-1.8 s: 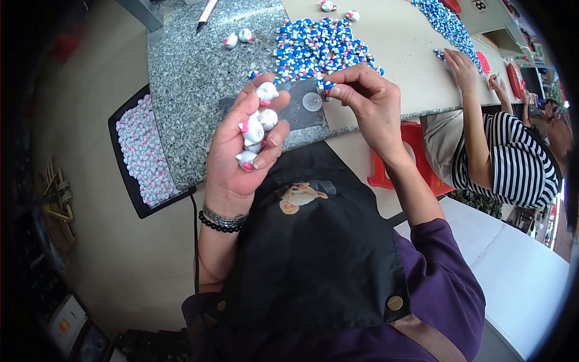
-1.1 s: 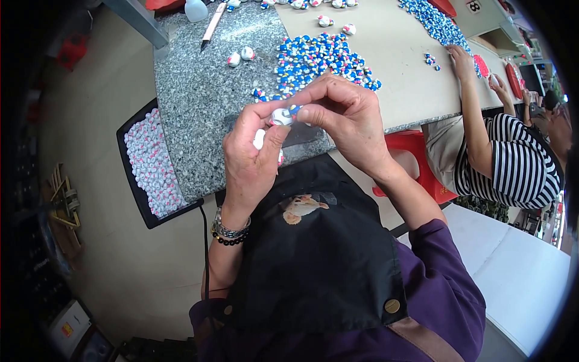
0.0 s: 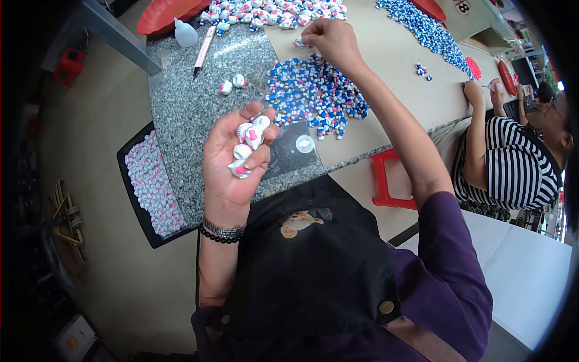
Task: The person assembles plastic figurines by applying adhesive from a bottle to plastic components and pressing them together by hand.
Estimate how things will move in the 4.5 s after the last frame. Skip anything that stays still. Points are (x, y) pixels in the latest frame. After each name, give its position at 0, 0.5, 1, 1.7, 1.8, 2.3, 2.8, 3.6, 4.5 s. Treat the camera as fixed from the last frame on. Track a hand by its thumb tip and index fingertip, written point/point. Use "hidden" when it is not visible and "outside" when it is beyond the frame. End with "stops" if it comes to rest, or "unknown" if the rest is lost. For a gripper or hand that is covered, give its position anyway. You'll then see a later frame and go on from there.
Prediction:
handful of white figurine heads: (248, 145) (240, 162) (254, 170) (248, 177) (248, 178) (253, 181) (269, 176) (229, 146) (244, 185)
blue-bodied figurine: (300, 42) (312, 41) stops
blue-bodied figurine: hidden hidden (350, 123) (318, 127) (314, 134) (305, 142) (293, 141) (271, 50) (285, 48)
left hand: (231, 112)/(259, 104) (214, 130)/(247, 124) (230, 139)/(266, 135) (233, 145)/(259, 124) (234, 145)/(259, 128) (243, 152)/(258, 138) (277, 153)/(278, 148) (229, 107)/(234, 94) (221, 148)/(251, 143)
right hand: (305, 34)/(305, 32) (342, 143)/(348, 130) (352, 122)/(344, 114) (319, 128)/(317, 120) (315, 137)/(313, 128) (314, 144)/(310, 138) (295, 148)/(293, 136) (277, 46)/(279, 46) (320, 141)/(321, 131)

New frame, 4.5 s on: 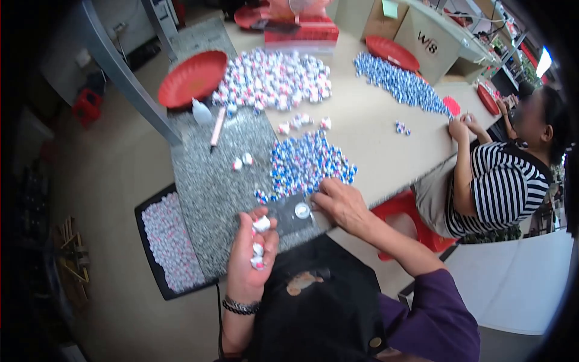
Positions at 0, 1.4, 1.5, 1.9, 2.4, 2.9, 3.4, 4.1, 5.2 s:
handful of white figurine heads: (259, 244) (251, 252) (253, 252) (274, 247) (286, 249) (273, 213) (240, 165) (207, 186) (265, 252)
blue-bodied figurine: hidden (307, 208) (308, 208) (315, 198) (298, 214) (284, 191) (277, 159) (270, 125) (270, 125)
white and pink figurine head: (237, 164) (237, 164) (237, 164) (237, 164) (237, 164) (237, 164) (225, 163) (206, 162) hidden
white and pink figurine head: (247, 159) (247, 159) (247, 159) (247, 159) (247, 159) (247, 159) (243, 163) (211, 176) hidden
left hand: (239, 214)/(264, 211) (238, 223)/(256, 221) (238, 225)/(257, 221) (263, 217)/(281, 216) (279, 218)/(290, 215) (284, 194)/(281, 193) (240, 171)/(240, 148) (197, 166)/(211, 155) (245, 224)/(269, 213)
right hand: (320, 207)/(320, 199) (314, 209)/(307, 206) (314, 209)/(308, 206) (316, 204)/(311, 195) (300, 218)/(296, 209) (289, 198)/(289, 190) (269, 127)/(267, 125) (365, 177)/(363, 171) (327, 191)/(324, 184)

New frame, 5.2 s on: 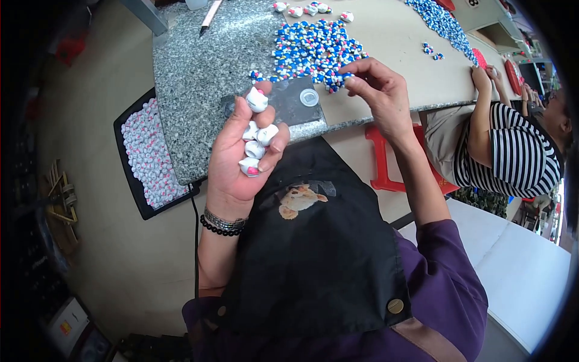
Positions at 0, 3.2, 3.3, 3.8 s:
handful of white figurine heads: (256, 140) hidden hidden (196, 86)
blue-bodied figurine: (346, 78) (233, 26) (231, 25) (253, 15)
left hand: (234, 99)/(269, 87) (227, 20)/(224, 20) (224, 19)/(221, 18) (199, 57)/(223, 49)
right hand: (347, 79)/(343, 70) (360, 75)/(365, 68) (356, 73)/(362, 67) (358, 54)/(349, 50)

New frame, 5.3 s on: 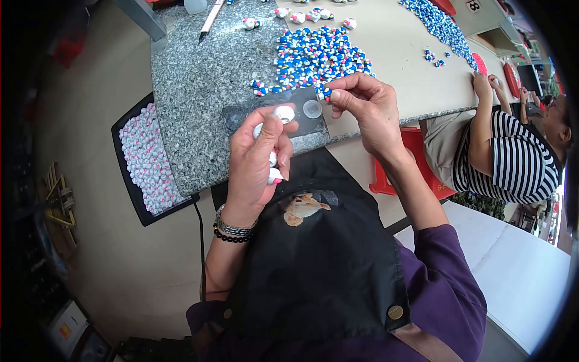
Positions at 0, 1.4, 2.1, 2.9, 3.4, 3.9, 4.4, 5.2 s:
handful of white figurine heads: (272, 149) (227, 49) (238, 136) (265, 158) (283, 149) (292, 162) (262, 135) (194, 106)
blue-bodied figurine: (324, 92) (247, 48) (245, 39) stops
blue-bodied figurine: hidden hidden (346, 83) (322, 93) (316, 94) (302, 110) (275, 80) (235, 51)
left hand: (271, 113)/(288, 110) (247, 42)/(234, 53) (223, 85)/(261, 83) (264, 120)/(277, 105) (274, 102)/(298, 99) (289, 111)/(296, 109) (263, 76)/(269, 80) (177, 68)/(197, 69)
right hand: (330, 95)/(328, 89) (375, 83)/(376, 74) (349, 85)/(345, 76) (327, 97)/(326, 89) (321, 93)/(318, 86) (306, 112)/(308, 106) (325, 77)/(318, 55) (384, 75)/(381, 66)

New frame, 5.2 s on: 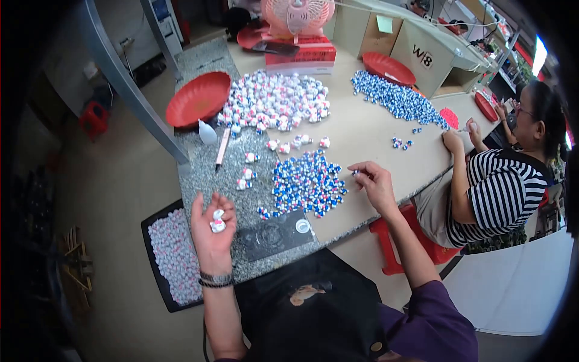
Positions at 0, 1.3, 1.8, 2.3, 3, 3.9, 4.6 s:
handful of white figurine heads: (218, 221) (265, 247) (277, 246) (281, 255) (278, 253) (258, 239) hidden
blue-bodied figurine: (355, 172) (303, 208) (293, 217) (288, 230) (294, 229) (271, 214) (238, 185)
left hand: (204, 192)/(218, 194) (254, 233)/(269, 217) (263, 226)/(282, 225) (268, 226)/(288, 225) (277, 223)/(289, 226) (257, 207)/(270, 212) (222, 175)/(223, 179)
right hand: (356, 176)/(353, 169) (307, 211)/(310, 207) (296, 218)/(296, 212) (291, 232)/(293, 224) (296, 232)/(300, 224) (297, 211)/(292, 198) (342, 161)/(342, 157)

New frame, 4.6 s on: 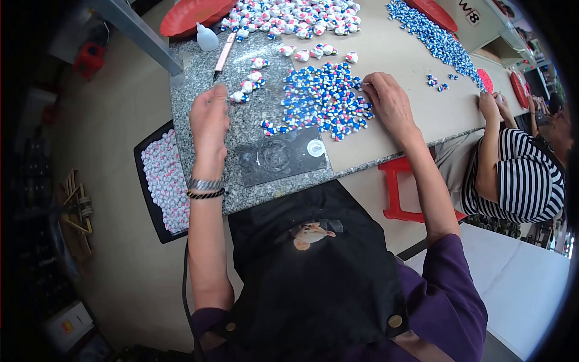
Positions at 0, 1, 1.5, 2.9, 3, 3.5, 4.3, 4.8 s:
handful of white figurine heads: hidden (263, 159) (283, 151) hidden hidden hidden hidden hidden
blue-bodied figurine: (328, 50) (328, 50) (328, 50) (328, 50) (328, 50) (314, 42) hidden hidden
blue-bodied figurine: (256, 77) (256, 77) (256, 77) (256, 77) (256, 77) (272, 63) hidden hidden
blue-bodied figurine: (249, 87) (249, 87) (249, 87) (249, 87) (249, 87) (262, 62) hidden hidden
blue-bodied figurine: (239, 97) (239, 97) (239, 97) (239, 97) (239, 97) (253, 68) hidden hidden
blue-bodied figurine: hidden (317, 145) (319, 131) (223, 107) (233, 105) (245, 72) hidden hidden
white-headed assembled figurine: (351, 58) (351, 58) (351, 58) (352, 55) (352, 55) (323, 44) hidden hidden
left hand: (221, 89)/(221, 94) (235, 153)/(271, 146) (262, 146)/(281, 134) (219, 101)/(224, 100) (226, 100)/(229, 100) (268, 75)/(248, 62) (258, 49)/(247, 25) (267, 262)/(266, 263)
right hand: (371, 88)/(371, 84) (326, 145)/(323, 142) (321, 134)/(320, 127) (337, 56)/(333, 30) (352, 55)/(353, 34) (312, 57)/(310, 36) (345, 53)/(342, 40) (360, 127)/(362, 97)

